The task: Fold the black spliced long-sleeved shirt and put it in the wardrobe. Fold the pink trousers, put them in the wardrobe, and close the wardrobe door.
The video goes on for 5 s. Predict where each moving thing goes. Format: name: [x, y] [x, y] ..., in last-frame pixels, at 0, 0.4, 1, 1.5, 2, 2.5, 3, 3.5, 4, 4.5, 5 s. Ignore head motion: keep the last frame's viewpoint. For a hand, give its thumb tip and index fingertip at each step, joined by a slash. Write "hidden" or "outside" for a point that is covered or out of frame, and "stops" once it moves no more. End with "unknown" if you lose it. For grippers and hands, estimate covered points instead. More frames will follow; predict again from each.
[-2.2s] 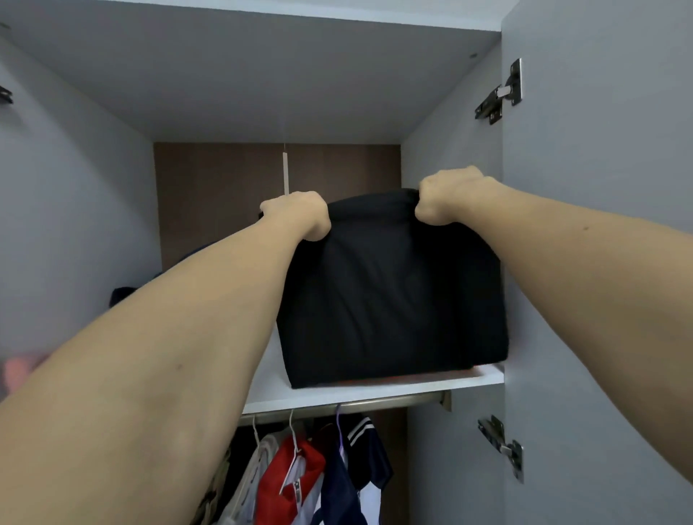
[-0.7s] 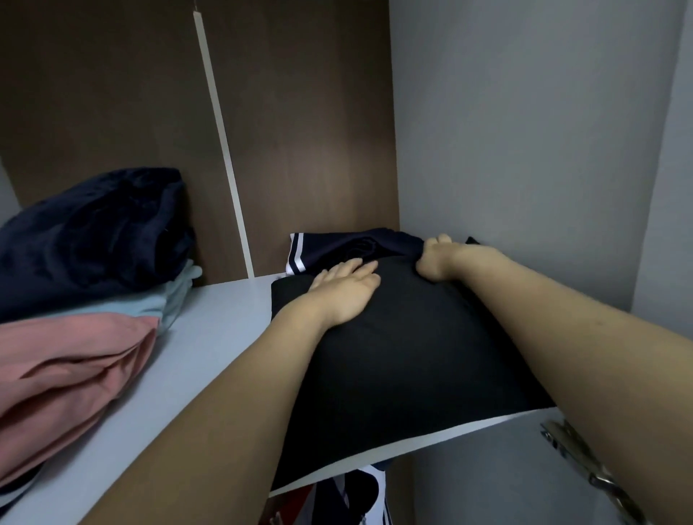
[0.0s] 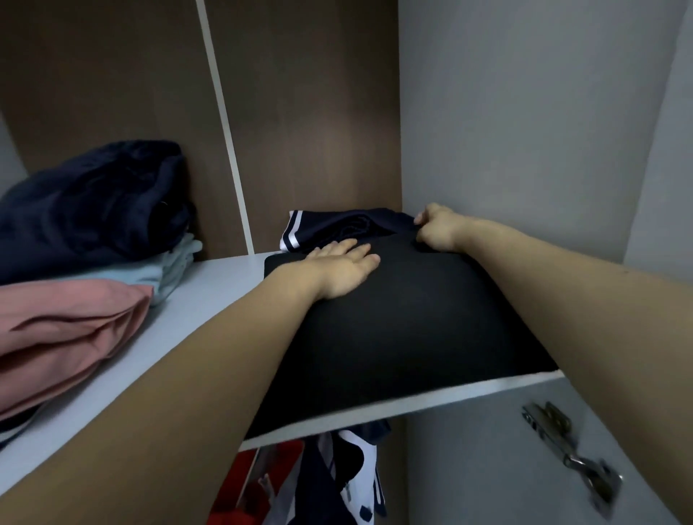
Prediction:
left hand: [376, 256]/[368, 245] [363, 207]/[344, 173] unknown
right hand: [420, 235]/[417, 224] [471, 211]/[468, 167] unknown

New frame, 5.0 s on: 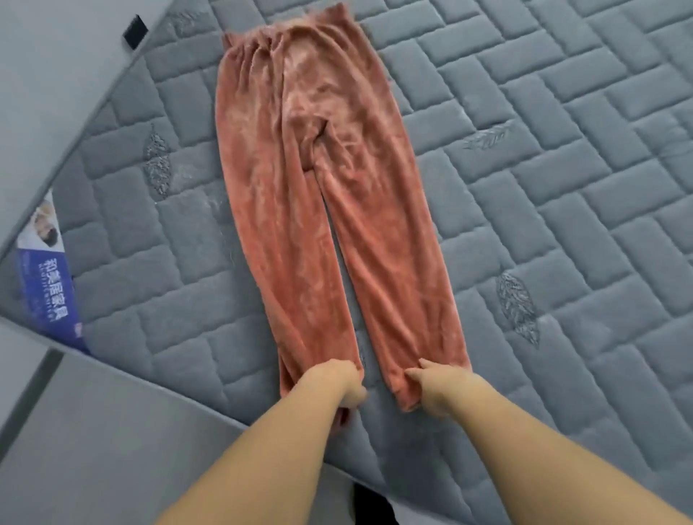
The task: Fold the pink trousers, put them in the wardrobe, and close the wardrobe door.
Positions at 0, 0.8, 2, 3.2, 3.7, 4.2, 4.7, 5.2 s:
pink velvet trousers: [325, 195] [321, 214] [322, 199] [308, 169] [330, 185] [371, 185] [387, 220] [395, 227]
left hand: [352, 387]/[345, 385] [237, 247]/[249, 250] [303, 221]/[287, 198] [230, 140]/[217, 131] [240, 98]/[239, 99] [385, 202]/[378, 184] [424, 314]/[422, 311] [429, 310]/[432, 295]
right hand: [428, 399]/[406, 373] [316, 282]/[339, 261] [363, 216]/[367, 193] [308, 126]/[315, 110] [278, 236]/[275, 230] [385, 307]/[390, 313] [449, 394]/[457, 393] [467, 389]/[476, 391]

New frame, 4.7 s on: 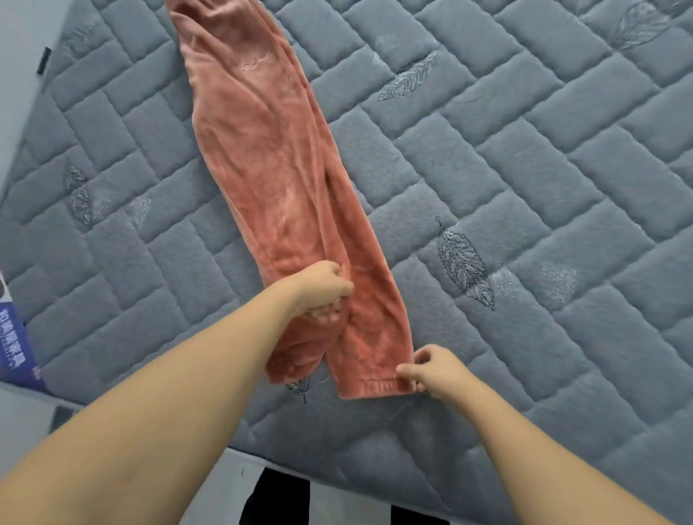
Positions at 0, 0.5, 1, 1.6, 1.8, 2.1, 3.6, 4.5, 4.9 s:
pink velvet trousers: [290, 200] [294, 206] [295, 194] [288, 181] [281, 166] [270, 130] [266, 106] [294, 187] [298, 203]
left hand: [348, 294]/[343, 292] [359, 287]/[364, 271] [373, 277]/[394, 256] [269, 142]/[260, 116] [265, 100]/[253, 74] [246, 24]/[232, 3] [252, 98]/[238, 78] [304, 235]/[289, 205] [326, 362]/[336, 319]
right hand: [397, 373]/[409, 369] [409, 366]/[417, 367] [410, 375]/[424, 369] [299, 162]/[323, 130] [282, 117]/[313, 87] [289, 75]/[308, 54] [294, 78]/[312, 56] [334, 250]/[354, 215] [378, 317]/[376, 321]

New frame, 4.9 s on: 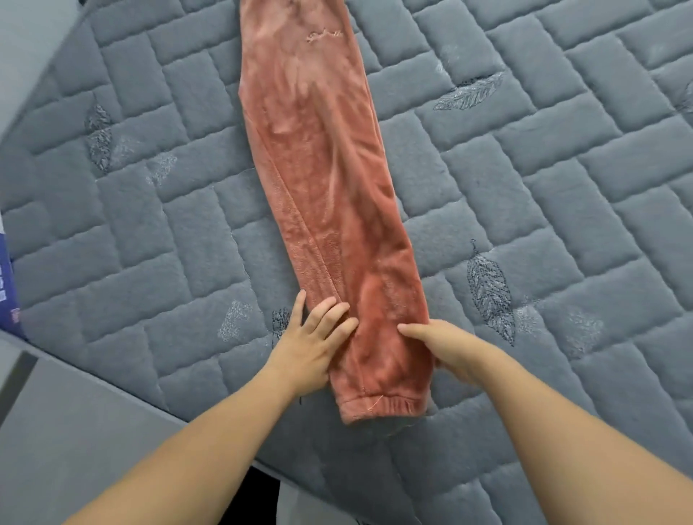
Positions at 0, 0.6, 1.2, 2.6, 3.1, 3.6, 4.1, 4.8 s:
pink velvet trousers: [336, 195] [290, 55] [297, 78] [301, 129] [299, 207] [312, 218] [317, 222] hidden
left hand: [331, 364]/[349, 322] outside outside/[267, 4] [273, 215]/[286, 209] [265, 136]/[238, 130] [262, 163]/[263, 182] [304, 128]/[303, 173] unknown
right hand: [395, 329]/[392, 332] outside [303, 52]/[324, 26] [352, 211]/[351, 215] [303, 127]/[373, 136] [316, 155]/[360, 164] [330, 133]/[348, 168] unknown

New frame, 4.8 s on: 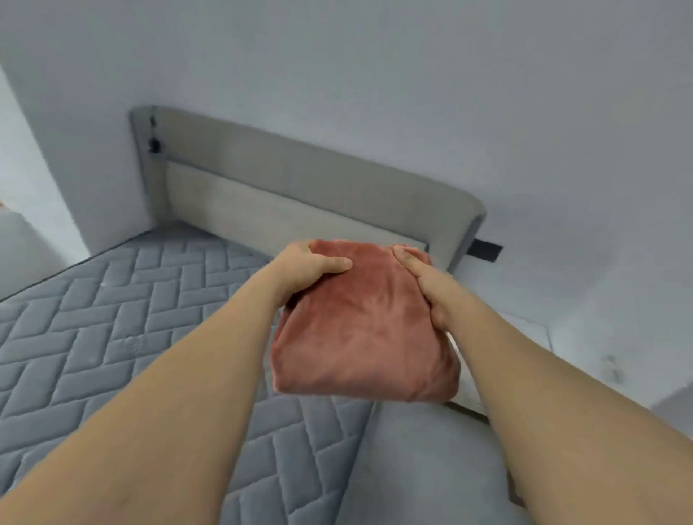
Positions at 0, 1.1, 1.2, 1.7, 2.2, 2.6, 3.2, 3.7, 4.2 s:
pink velvet trousers: [364, 325] outside outside outside hidden hidden hidden hidden hidden
left hand: [353, 265]/[349, 261] outside outside outside unknown
right hand: [387, 247]/[390, 259] outside outside unknown

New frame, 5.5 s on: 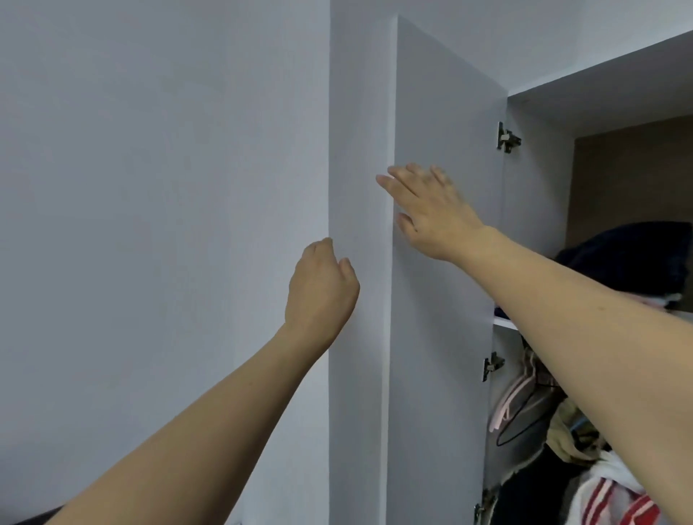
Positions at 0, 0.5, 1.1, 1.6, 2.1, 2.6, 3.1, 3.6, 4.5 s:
white wardrobe door, left-hinged: [442, 314] [440, 300] [513, 331] [588, 313] [604, 310] [599, 304] [581, 326] stops
left hand: [340, 259]/[334, 245] [391, 285]/[382, 300] [500, 308]/[482, 316] [682, 319]/[574, 271] outside/[620, 268] outside/[625, 268] outside/[628, 262] outside unknown
right hand: [403, 211]/[384, 172] [394, 228]/[380, 212] [496, 235]/[485, 214] [675, 237]/[656, 197] outside outside outside outside unknown

